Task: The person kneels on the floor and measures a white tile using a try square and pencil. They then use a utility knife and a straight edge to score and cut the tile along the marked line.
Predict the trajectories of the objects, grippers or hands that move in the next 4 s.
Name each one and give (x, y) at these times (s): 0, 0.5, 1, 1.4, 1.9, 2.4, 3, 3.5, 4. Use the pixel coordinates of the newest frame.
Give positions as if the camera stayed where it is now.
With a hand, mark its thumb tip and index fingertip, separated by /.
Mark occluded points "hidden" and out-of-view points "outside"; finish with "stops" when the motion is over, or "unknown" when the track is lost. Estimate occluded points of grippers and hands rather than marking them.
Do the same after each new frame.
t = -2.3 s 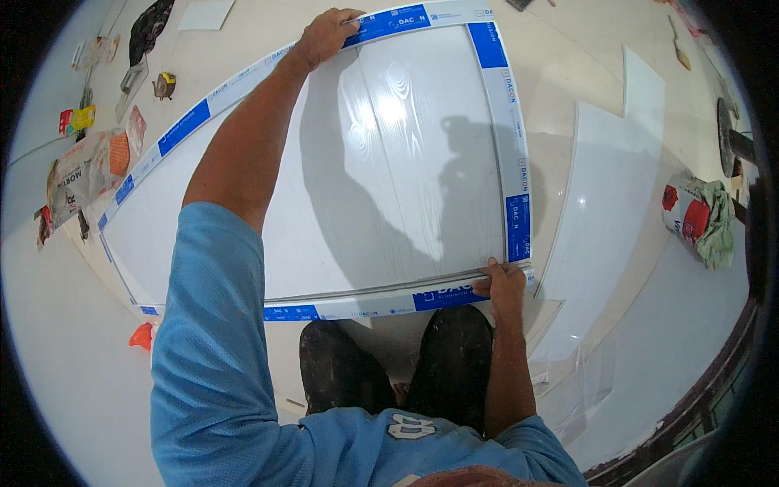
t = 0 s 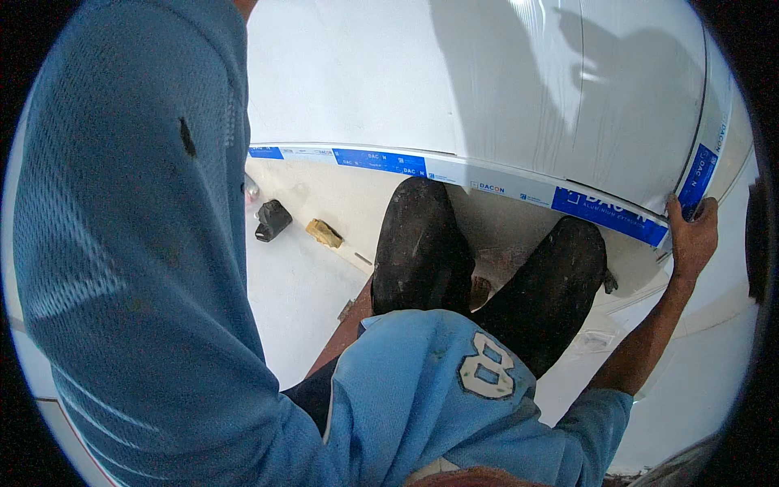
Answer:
white door panel with blue-taped frame: (414, 67) (454, 66) (489, 38) (475, 6) (465, 1) (483, 19) (443, 13) (449, 1) outside
right hand: (674, 198)/(693, 209) (664, 199)/(685, 204) (676, 193)/(679, 198) unknown

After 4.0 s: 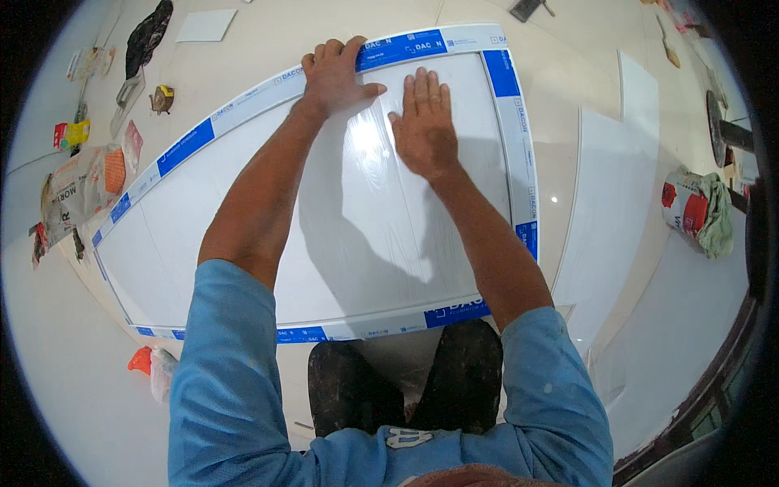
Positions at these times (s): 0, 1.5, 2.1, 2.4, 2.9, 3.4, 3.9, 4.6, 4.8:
white door panel with blue-taped frame: (310, 207) (306, 197) (316, 192) (316, 195) (311, 196) (310, 193) (312, 205) (301, 190) (301, 192)
left hand: (380, 91)/(361, 40) (360, 71)/(339, 27) (350, 72)/(330, 29) (349, 71)/(327, 29) (354, 79)/(335, 36) (362, 84)/(342, 37) (360, 81)/(339, 34) (350, 72)/(331, 31) (349, 73)/(329, 32)
right hand: (391, 115)/(412, 79) (467, 254)/(477, 230) (502, 284)/(534, 277) (507, 278)/(531, 281) (509, 277)/(535, 265) stops

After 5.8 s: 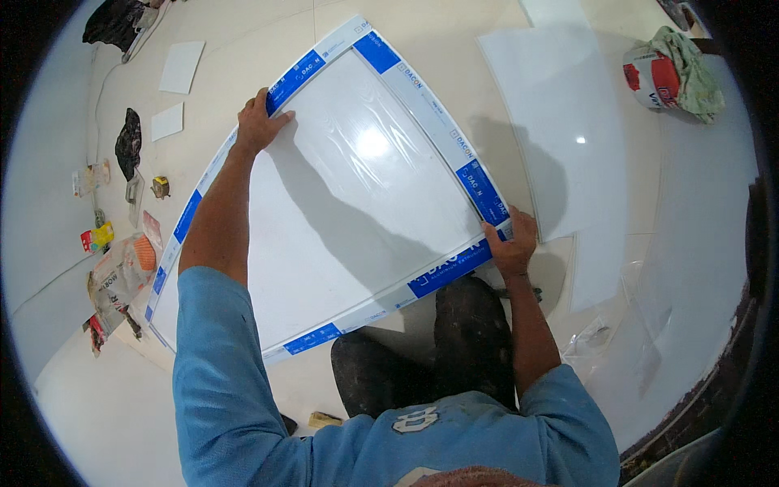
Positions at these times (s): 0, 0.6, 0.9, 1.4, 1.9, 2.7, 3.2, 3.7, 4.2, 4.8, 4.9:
white door panel with blue-taped frame: (310, 219) (278, 245) (262, 265) (247, 279) (255, 277) (255, 277) (255, 277) (255, 277) (248, 277) (253, 274) (256, 274)
left hand: (292, 116)/(265, 89) (390, 306)/(381, 272) (397, 371)/(376, 343) (398, 354)/(378, 330) (399, 355)/(376, 330) (398, 355)/(372, 330) (379, 347)/(357, 325) (243, 196)/(224, 180) (244, 156)/(220, 149) (245, 156)/(228, 153) (245, 157)/(228, 153)
right hand: (488, 226)/(509, 206) (494, 207)/(514, 194) (489, 191)/(510, 173) (463, 256)/(471, 218) (481, 321)/(485, 282) (511, 311)/(515, 296) (485, 257)/(498, 239) (369, 111)/(384, 83) (383, 52)/(412, 48) (400, 50)/(420, 49) (406, 47)/(426, 46)

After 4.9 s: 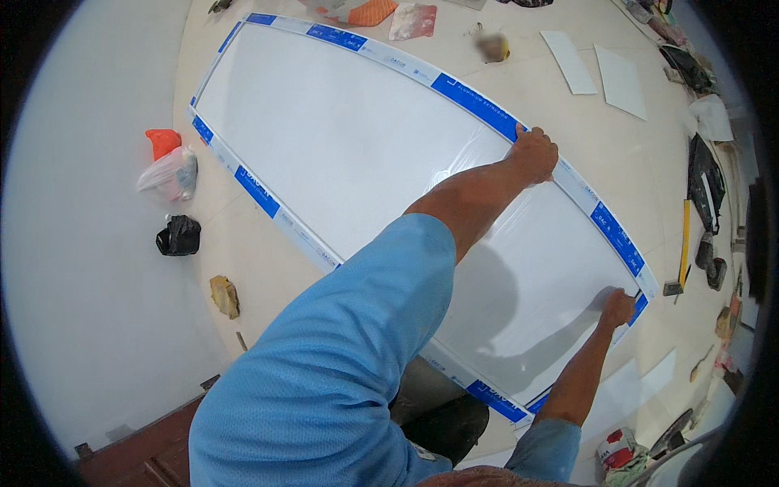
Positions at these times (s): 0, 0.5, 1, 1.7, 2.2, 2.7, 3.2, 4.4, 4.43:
white door panel with blue-taped frame: (399, 189) (439, 219) (459, 228) stops
short white rectangular tile panel: (615, 402) (615, 402) (615, 402) (578, 391) (577, 385) (592, 353) (592, 342) stops
left hand: (550, 181)/(546, 151) (529, 161)/(535, 132) (510, 151)/(523, 118) (471, 371)/(501, 370) (458, 385)/(482, 382) (437, 389)/(458, 379) (434, 388)/(452, 376) (429, 391)/(449, 381) (429, 393)/(449, 382)
right hand: (622, 290)/(622, 302) (610, 297)/(615, 295) (534, 393)/(550, 392) (533, 419)/(545, 437) (545, 417)/(551, 426) (563, 398)/(569, 400) (567, 389)/(575, 392) stops

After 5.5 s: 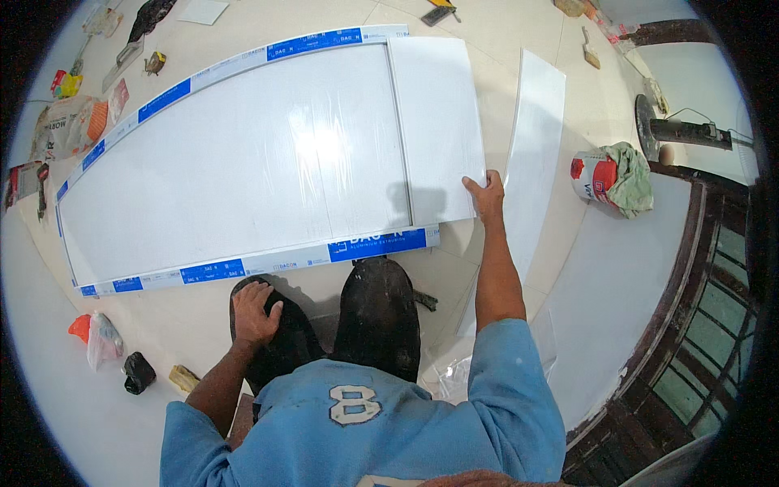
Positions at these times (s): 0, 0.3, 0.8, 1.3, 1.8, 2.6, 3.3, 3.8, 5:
short white rectangular tile panel: (441, 128) (441, 128) (440, 128) (442, 128) (443, 147) (451, 135) (482, 232) (498, 280) (509, 247)
left hand: (278, 306)/(269, 289) (277, 305)/(269, 289) (279, 306)/(270, 289) (278, 307)/(269, 289) (275, 305)/(267, 288) (276, 303)/(267, 286) (276, 291)/(269, 274) (254, 319)/(249, 305) (372, 139)/(384, 121)
right hand: (464, 179)/(477, 175) (465, 180)/(478, 177) (467, 181)/(480, 179) (465, 181)/(480, 175) (464, 180)/(481, 177) (471, 188)/(485, 186) (492, 297)/(512, 287) (491, 316)/(504, 315) (442, 125)/(467, 116)

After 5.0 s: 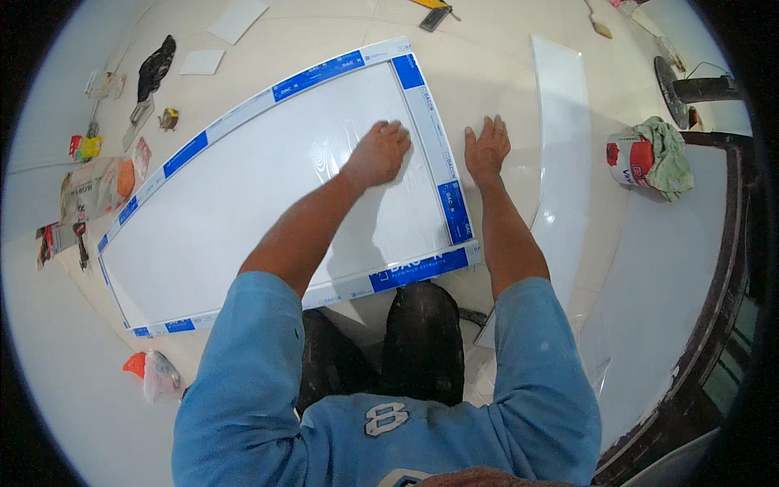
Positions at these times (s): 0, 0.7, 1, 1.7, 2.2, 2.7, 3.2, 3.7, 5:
yellow try square: (430, 5) (430, 5) (430, 5) (397, 20) (375, 61) (359, 65) stops
left hand: (397, 162)/(406, 142) (406, 145)/(407, 132) (441, 45)/(421, 35) (350, 147)/(357, 96) (304, 161)/(328, 117) (278, 134)/(314, 101) (276, 129)/(312, 96) stops

